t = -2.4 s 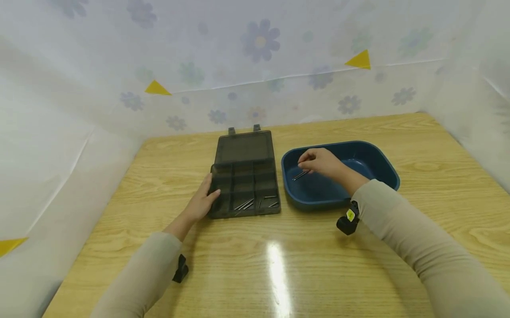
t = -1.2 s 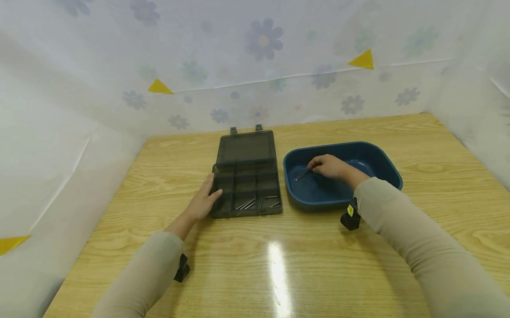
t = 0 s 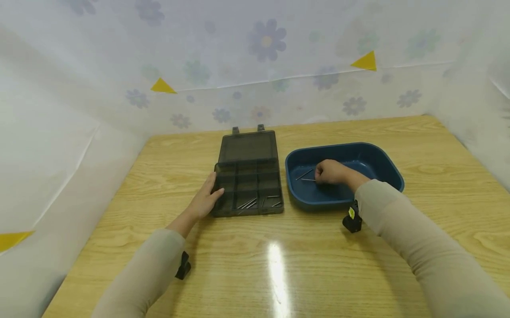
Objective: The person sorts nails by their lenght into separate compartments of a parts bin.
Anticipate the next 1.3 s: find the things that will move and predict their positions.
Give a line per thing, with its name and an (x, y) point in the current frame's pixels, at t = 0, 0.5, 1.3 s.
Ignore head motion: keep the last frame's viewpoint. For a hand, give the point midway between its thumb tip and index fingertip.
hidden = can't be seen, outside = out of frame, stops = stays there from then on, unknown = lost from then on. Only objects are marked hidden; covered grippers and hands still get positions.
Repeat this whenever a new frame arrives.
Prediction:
long steel nail: (310, 180) (304, 170) hidden

